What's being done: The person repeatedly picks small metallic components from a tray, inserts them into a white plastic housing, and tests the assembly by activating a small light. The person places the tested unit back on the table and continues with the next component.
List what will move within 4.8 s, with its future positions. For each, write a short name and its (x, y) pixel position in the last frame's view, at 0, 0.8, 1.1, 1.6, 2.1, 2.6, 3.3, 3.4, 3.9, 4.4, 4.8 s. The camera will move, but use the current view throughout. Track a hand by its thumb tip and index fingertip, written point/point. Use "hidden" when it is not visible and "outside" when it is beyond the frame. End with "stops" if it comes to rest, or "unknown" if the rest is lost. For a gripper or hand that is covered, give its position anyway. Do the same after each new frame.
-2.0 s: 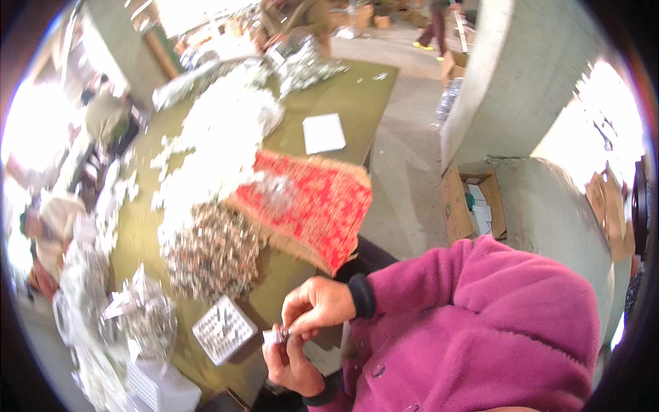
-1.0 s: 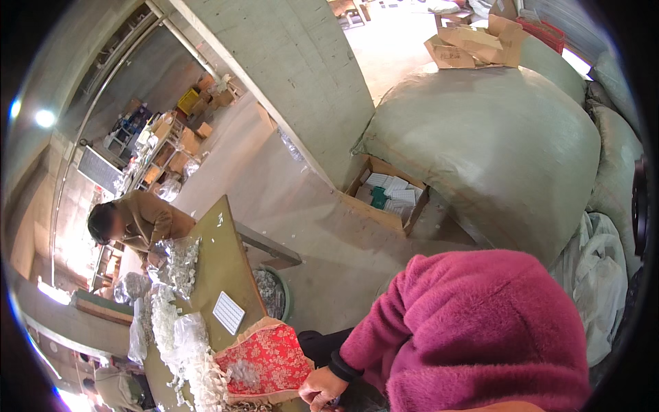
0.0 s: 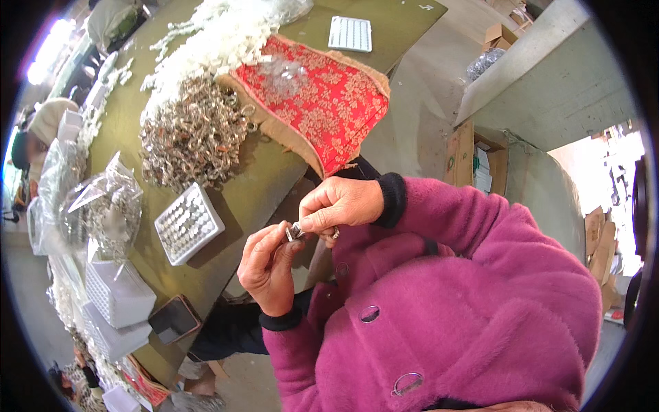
white battery housing with coiled LED wire: (293, 233) (260, 237) (255, 239) (260, 235) (271, 233) (278, 230) (235, 246) (156, 262) hidden hidden hidden
left hand: (298, 241)/(284, 225) (265, 243)/(253, 239) (255, 244)/(245, 236) (253, 240)/(242, 230) (255, 239)/(255, 221) (268, 235)/(264, 220) (223, 250)/(219, 231) (148, 269)/(144, 256) (209, 184)/(193, 175) (196, 167)/(188, 162) (186, 179)/(177, 173)
right hand: (299, 229)/(310, 238) (266, 197)/(257, 176) (282, 227)/(270, 202) (280, 195)/(282, 189) (285, 224)/(278, 214) (290, 228)/(282, 219) (286, 212)/(274, 201) (286, 216)/(275, 207) (290, 392)/(257, 403) (394, 276)/(349, 295) (245, 151)/(249, 155)

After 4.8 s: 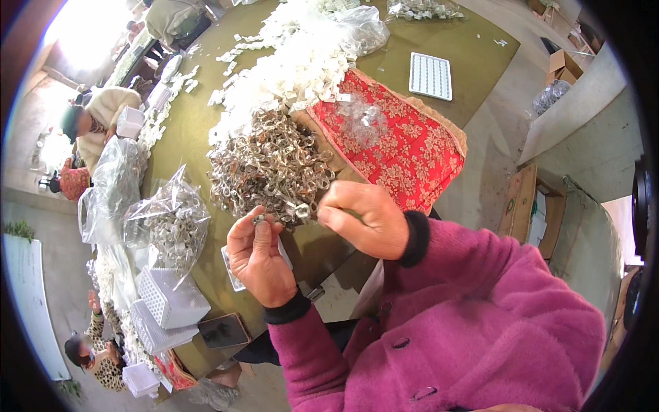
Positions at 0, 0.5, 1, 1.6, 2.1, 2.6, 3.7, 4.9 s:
white hinged plastic housing: (343, 98) (343, 98) (343, 98) (343, 98) (343, 98) (341, 97) (338, 119) (313, 284)
coiled LED wire string: (295, 209) (291, 228) (310, 249) (357, 241) (386, 193) (395, 144) hidden hidden
left hand: (260, 223)/(250, 215) (288, 243)/(273, 231) (296, 265)/(286, 261) (329, 243)/(316, 235) (358, 190)/(353, 175) (330, 112)/(323, 104) (341, 132)/(323, 117) (327, 279)/(313, 268)
right hand: (325, 216)/(328, 218) (288, 230)/(285, 223) (310, 248)/(305, 243) (328, 233)/(318, 226) (366, 176)/(358, 172) (376, 148)/(374, 141) (339, 188)/(336, 182) (333, 278)/(325, 275)

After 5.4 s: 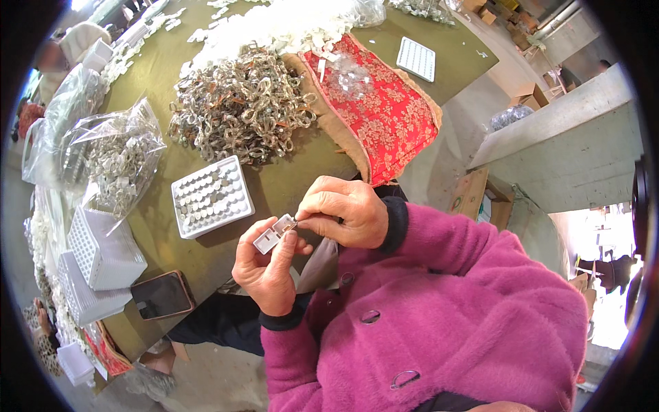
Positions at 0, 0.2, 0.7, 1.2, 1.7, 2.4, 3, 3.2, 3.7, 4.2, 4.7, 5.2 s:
white hinged plastic housing: (274, 235) (281, 234) (272, 233) (245, 242) (233, 242) (238, 229) (236, 234) (236, 243) (233, 246) (247, 232) (256, 228) (306, 243)
coiled LED wire string: hidden (333, 219) (331, 234) (293, 227) (269, 227) (275, 227) (273, 226) (270, 227) (274, 239) (294, 247) (316, 256) (339, 265)
left hand: (288, 235)/(271, 218) (299, 233)/(277, 219) (287, 236)/(271, 220) (251, 244)/(250, 231) (247, 247)/(238, 233) (256, 230)/(241, 218) (249, 236)/(240, 221) (251, 243)/(238, 229) (246, 245)/(236, 233) (260, 239)/(246, 227) (268, 242)/(264, 221) (315, 258)/(309, 243)
right hand: (308, 221)/(304, 215) (311, 220)/(307, 212) (298, 222)/(303, 224) (265, 198)/(260, 181) (233, 194)/(226, 181) (246, 208)/(253, 203) (237, 191)/(235, 182) (240, 202)/(237, 189) (237, 211)/(235, 203) (261, 230)/(263, 232) (291, 241)/(277, 230) (316, 250)/(304, 231)

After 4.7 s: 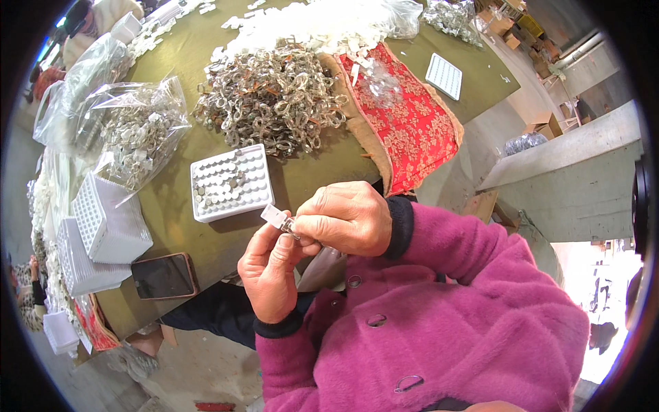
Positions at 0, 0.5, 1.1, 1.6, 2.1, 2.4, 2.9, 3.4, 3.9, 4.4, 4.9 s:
white hinged plastic housing: (278, 218) (323, 241) (313, 238) (324, 234) (323, 228) (300, 230) (295, 241) (302, 242) (312, 241) (323, 245) (323, 244)
coiled LED wire string: (331, 255) (353, 266) (359, 252) (364, 240) (361, 241) (326, 234) (325, 251) (322, 272) (319, 277) (316, 284) (319, 286)
left hand: (286, 235)/(284, 213) (330, 257)/(325, 241) (318, 247)/(304, 224) (321, 243)/(313, 227) (324, 236)/(315, 218) (303, 242)/(289, 231) (293, 248)/(278, 242) (298, 246)/(287, 234) (301, 244)/(300, 228) (315, 248)/(315, 232) (312, 240)/(314, 225)
right hand: (311, 236)/(300, 224) (332, 249)/(322, 229) (328, 238)/(332, 254) (333, 230)/(336, 242) (337, 226)/(334, 227) (321, 190)/(318, 162) (332, 218)/(329, 207) (331, 208)/(328, 192) (332, 229)/(332, 223) (334, 241)/(334, 232) (328, 237)/(330, 230)

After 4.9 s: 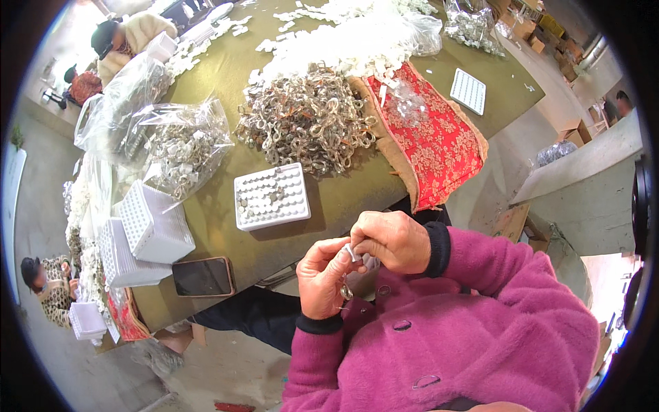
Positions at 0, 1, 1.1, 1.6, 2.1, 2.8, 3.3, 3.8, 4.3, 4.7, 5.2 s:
coiled LED wire string: hidden hidden hidden hidden hidden (357, 157) (355, 155) (372, 188) (390, 197) (400, 185) (431, 167)
small coiled LED wire bundle: hidden hidden hidden hidden (340, 162) (352, 175) hidden hidden hidden hidden hidden
left hand: (342, 249)/(345, 236) (218, 111)/(218, 107) (204, 107)/(205, 100) (284, 106)/(271, 105) (328, 163)/(328, 155) (349, 184)/(342, 178) (344, 179)/(336, 164) (347, 195)/(341, 183) (370, 206)/(370, 198) (388, 192)/(388, 183) (403, 170)/(400, 158)
right hand: (357, 247)/(358, 241) (353, 218)/(351, 210) (349, 219)/(347, 214) (314, 195)/(317, 176) (342, 177)/(336, 150) (361, 146)/(357, 138) (366, 152)/(361, 147) (366, 190)/(362, 184) (388, 203)/(383, 199) (407, 188)/(400, 186) (414, 170)/(407, 158)

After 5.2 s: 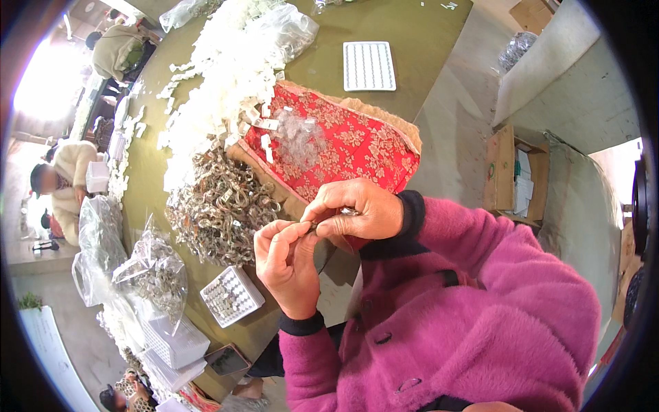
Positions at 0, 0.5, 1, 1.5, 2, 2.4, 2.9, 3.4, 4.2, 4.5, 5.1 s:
white hinged plastic housing: (267, 147) (267, 146) (289, 214) (298, 290) (292, 321) (290, 330) (282, 334) (286, 336) (260, 337) (259, 335) (257, 320)
coiled LED wire string: (345, 212) (349, 183) (355, 182) (334, 280) (319, 313) (320, 323) (312, 317) (305, 309) (266, 311) (266, 310) (280, 315)
left hand: (315, 232)/(303, 226) (275, 157)/(262, 147) (279, 219)/(278, 207) (313, 286)/(297, 275) (304, 317)/(287, 311) (299, 329)/(286, 321) (290, 332)/(278, 321) (295, 331)/(280, 327) (264, 337)/(257, 327) (267, 334)/(255, 329) (268, 319)/(256, 312)
right hand: (323, 231)/(312, 220) (328, 193)/(324, 183) (329, 191)/(327, 186) (312, 286)/(302, 283) (302, 318)/(290, 318) (306, 321)/(290, 329) (300, 326)/(291, 325) (297, 322)/(296, 315) (246, 303)/(234, 293) (241, 293)/(235, 285) (256, 320)/(253, 314)

